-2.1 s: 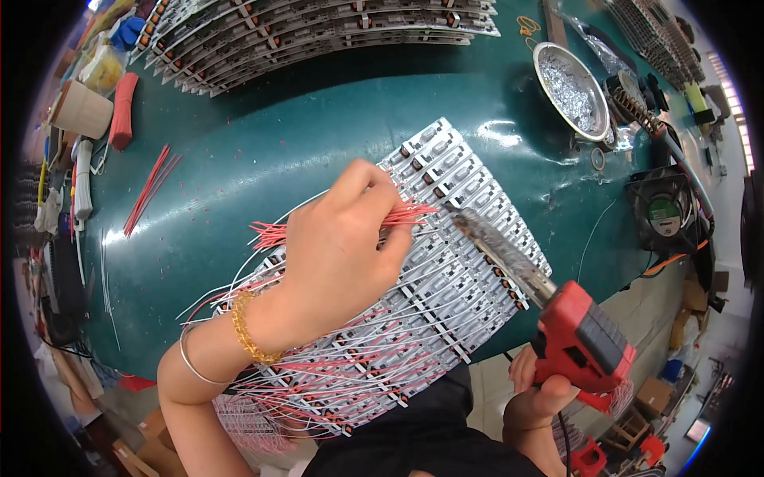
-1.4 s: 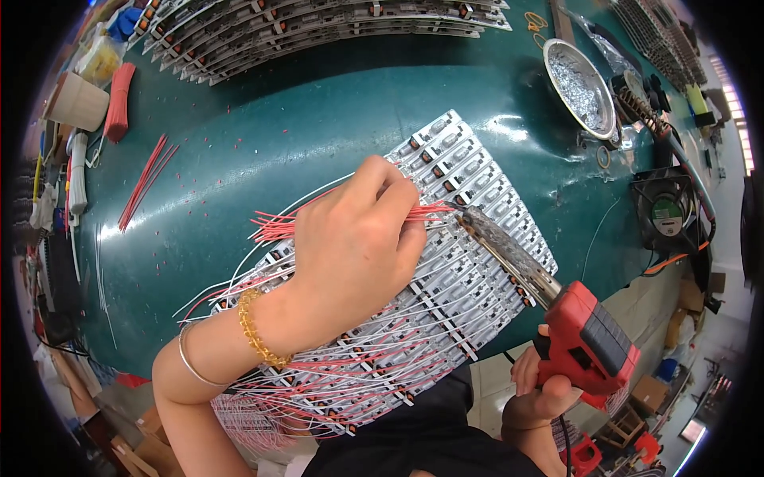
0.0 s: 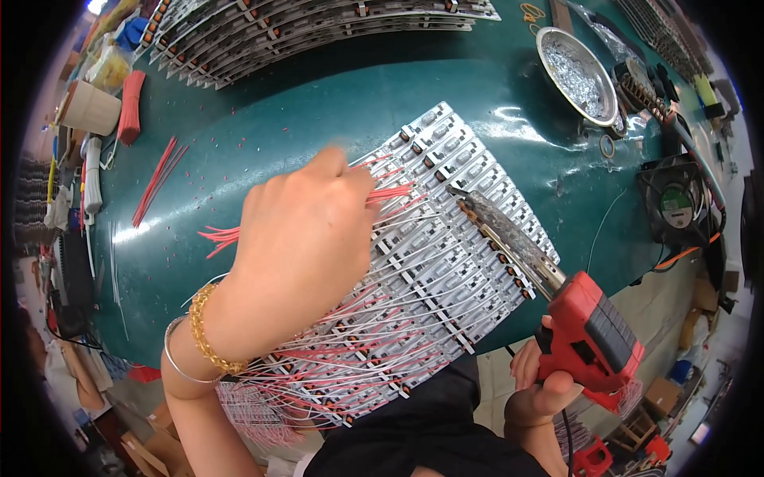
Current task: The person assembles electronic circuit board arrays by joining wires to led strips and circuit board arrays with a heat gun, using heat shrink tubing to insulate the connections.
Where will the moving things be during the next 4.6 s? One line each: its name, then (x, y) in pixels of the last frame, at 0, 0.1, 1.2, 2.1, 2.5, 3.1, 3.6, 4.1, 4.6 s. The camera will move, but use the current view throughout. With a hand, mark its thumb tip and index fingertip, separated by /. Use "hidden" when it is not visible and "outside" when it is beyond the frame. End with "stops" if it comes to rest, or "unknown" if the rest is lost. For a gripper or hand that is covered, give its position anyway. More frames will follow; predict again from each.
red soldering gun: (583, 320) (583, 320) (564, 305) (593, 326) (586, 334) (571, 328) (576, 334) (583, 333) (686, 278)
small bunch of red wires: (376, 196) (373, 198) (396, 186) (371, 170) (409, 215) (421, 217) stops
left hand: (366, 208)/(351, 206) (363, 210)/(348, 207) (402, 195)/(377, 199) (388, 179)/(371, 187) (416, 221)/(406, 218) stops
right hand: (567, 389)/(541, 308) (566, 388)/(542, 308) (549, 371)/(529, 309) (571, 392)/(550, 315) (568, 397)/(544, 322) (544, 390)/(531, 338) (549, 400)/(534, 326) (561, 400)/(544, 323) (653, 300)/(654, 252)

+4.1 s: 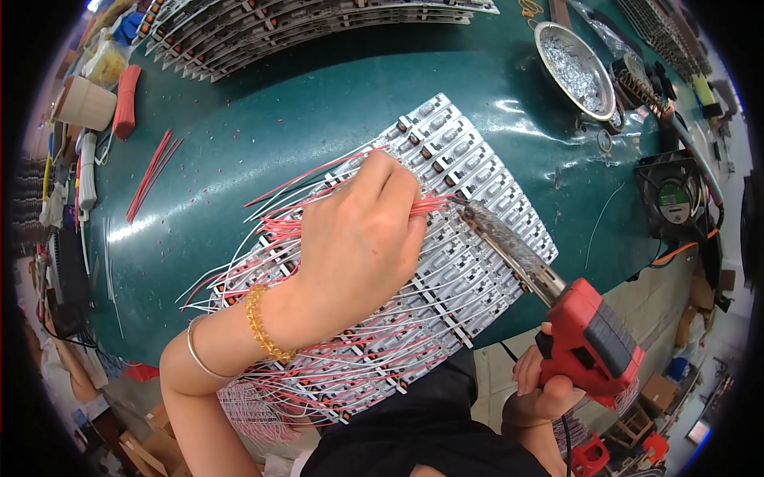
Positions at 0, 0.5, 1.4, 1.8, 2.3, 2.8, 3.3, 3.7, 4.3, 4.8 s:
red soldering gun: (583, 327) (685, 272) (577, 341) (575, 342) (585, 349) (576, 347) (587, 346) (571, 342) (576, 357) (588, 360)
small bunch of red wires: (420, 206) (418, 210) (417, 226) (418, 225) (407, 227) (437, 236) (443, 236) (444, 235) (442, 235) (447, 228)
left hand: (407, 215)/(401, 206) (410, 213)/(403, 205) (420, 228)/(412, 227) (418, 228)/(413, 225) (423, 228)/(418, 226) (432, 243)/(426, 233) (427, 241)/(427, 235) (427, 241)/(429, 233) (433, 238)/(429, 234) (434, 234)/(425, 235)
right hand: (561, 396)/(542, 318) (653, 294)/(653, 246) (559, 406)/(535, 335) (521, 383)/(536, 339) (567, 406)/(546, 333) (558, 404)/(534, 347) (569, 404)/(549, 335) (546, 397)/(531, 343) (549, 410)/(527, 381) (568, 412)/(552, 343)

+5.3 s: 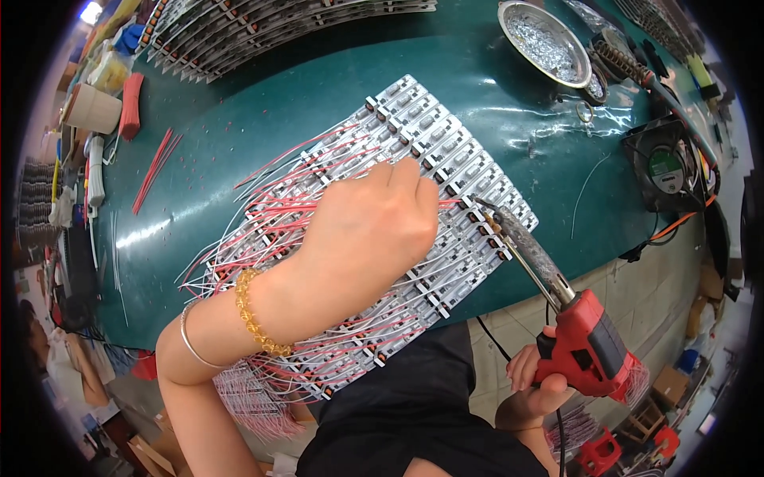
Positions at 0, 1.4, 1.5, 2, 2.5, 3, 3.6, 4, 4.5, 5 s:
red soldering gun: (583, 334) (573, 333) (582, 338) (572, 341) (585, 348) (583, 347) (587, 352) (578, 345) (591, 345) (589, 353)
small bunch of red wires: (444, 204) (427, 196) (420, 191) (417, 241) (416, 241) (411, 232) (446, 234) (452, 230) (452, 229) (461, 247)
left hand: (405, 210)/(400, 211) (417, 215)/(403, 207) (421, 208)/(405, 202) (418, 237)/(412, 234) (421, 234)/(413, 232) (422, 240)/(412, 236) (437, 242)/(425, 247) (437, 237)/(431, 243) (443, 241)/(432, 242) (444, 257)/(439, 258)
right hand: (563, 390)/(541, 319) (550, 393)/(534, 318) (560, 397)/(543, 320) (557, 397)/(532, 334) (560, 408)/(541, 338) (560, 403)/(547, 328) (570, 407)/(553, 334) (563, 401)/(540, 349) (581, 402)/(559, 331) (579, 408)/(549, 350)

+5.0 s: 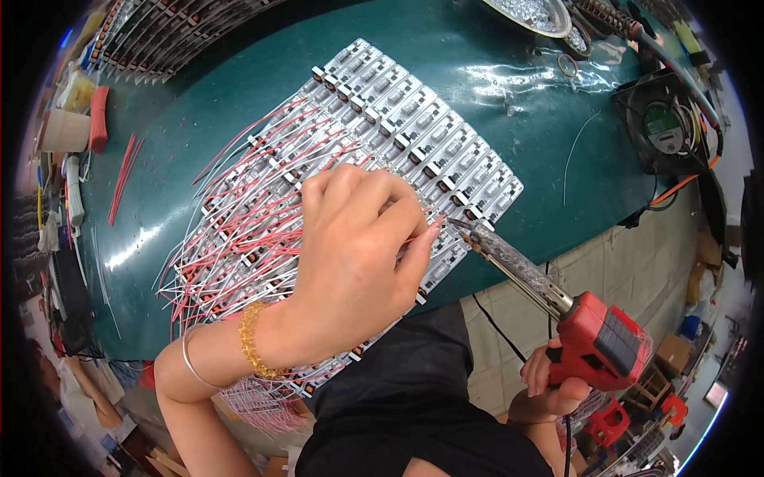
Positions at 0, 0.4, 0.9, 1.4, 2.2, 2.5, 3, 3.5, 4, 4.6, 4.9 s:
red soldering gun: (591, 333) (592, 341) (573, 333) (584, 341) (575, 345) (583, 350) (583, 349) (583, 352) (575, 347) (599, 369) (591, 360)
small bunch of red wires: (434, 222) (435, 222) (434, 221) (433, 223) (450, 240) hidden hidden hidden hidden (433, 246) (439, 257)
left hand: (417, 234)/(410, 237) (418, 234)/(411, 235) (419, 231)/(411, 235) (418, 231)/(410, 234) (429, 251)/(425, 257) (433, 249)/(423, 257) (430, 246)/(424, 254) (432, 245)/(425, 254) (431, 246)/(423, 255) (432, 256)/(431, 253) (420, 259)/(430, 253)
right hand: (582, 396)/(546, 330) (578, 401)/(552, 335) (561, 394)/(536, 328) (570, 399)/(545, 323) (559, 401)/(538, 344) (564, 404)/(545, 336) (565, 404)/(545, 332) (563, 405)/(545, 341) (556, 403)/(540, 333) (564, 426)/(566, 343) (565, 414)/(556, 334)

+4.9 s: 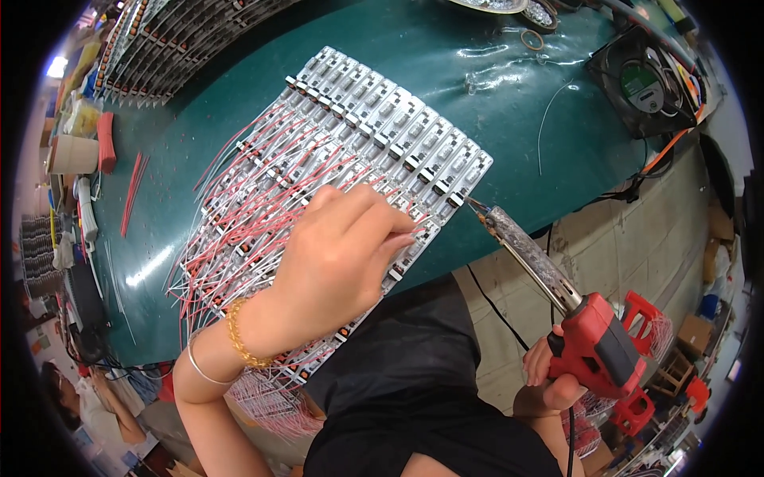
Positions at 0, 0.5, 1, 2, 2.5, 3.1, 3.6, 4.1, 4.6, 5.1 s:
red soldering gun: (592, 336) (575, 336) (572, 340) (582, 335) (629, 321) hidden outside (607, 18) (441, 194) (557, 146)
circuit board panel with red and white wires: (327, 205) (327, 205) (327, 205) (327, 205) (300, 234) (289, 254) (190, 376) (232, 409) (233, 389) (233, 389)
bare circuit board panel: hidden hidden hidden hidden hidden (141, 6) outside (205, 17) (290, 215) (321, 194)
left hand: (395, 238)/(400, 230) (415, 238)/(418, 228) (414, 237)/(417, 231) (416, 234)/(417, 230) (363, 279)/(354, 274) (327, 356)/(330, 323) (253, 426)/(240, 415) (282, 427)/(278, 425) (280, 415)/(297, 422) (145, 241)/(134, 231)
right hand: (568, 396)/(554, 312) (565, 389)/(532, 364) (551, 394)/(537, 354) (565, 389)/(545, 316) (585, 372)/(602, 281) unknown

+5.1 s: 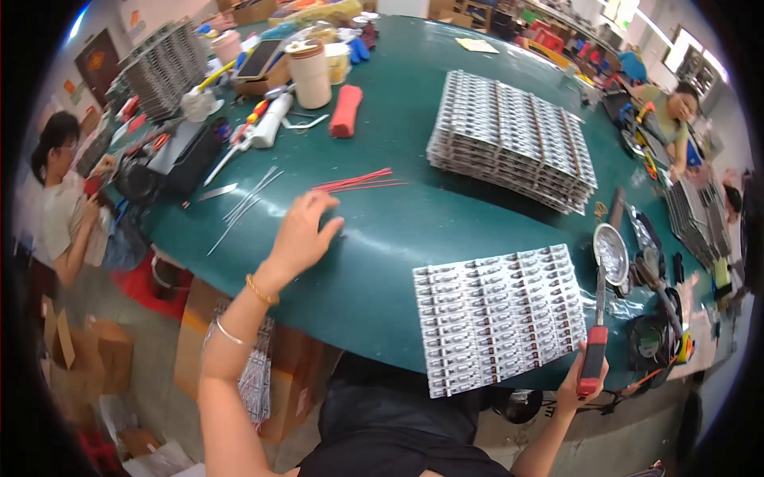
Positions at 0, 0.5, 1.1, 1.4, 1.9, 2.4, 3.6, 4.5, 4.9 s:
red soldering gun: (593, 352) (575, 332) (580, 332) (586, 334) (598, 337) (616, 339) (601, 341) (593, 307) (591, 306)
thick bundle of red wires: (345, 111) (345, 111) (345, 111) (345, 111) (345, 111) (345, 111) (345, 111) (318, 99) (306, 146)
left hand: (338, 224)/(333, 207) (415, 243)/(421, 220) (429, 136)/(442, 108) (431, 137)/(446, 112) (432, 144)/(450, 108) (439, 136)/(458, 104) (431, 208)/(445, 180) (318, 95)/(317, 96) (314, 138)/(321, 138)
right hand: (577, 358)/(592, 346) (570, 339)/(589, 326) (578, 345)/(592, 330) (578, 340)/(593, 333) (583, 338)/(597, 334) (595, 340)/(600, 338) (588, 342)/(602, 339) (584, 341)/(610, 310) (587, 355)/(610, 324)

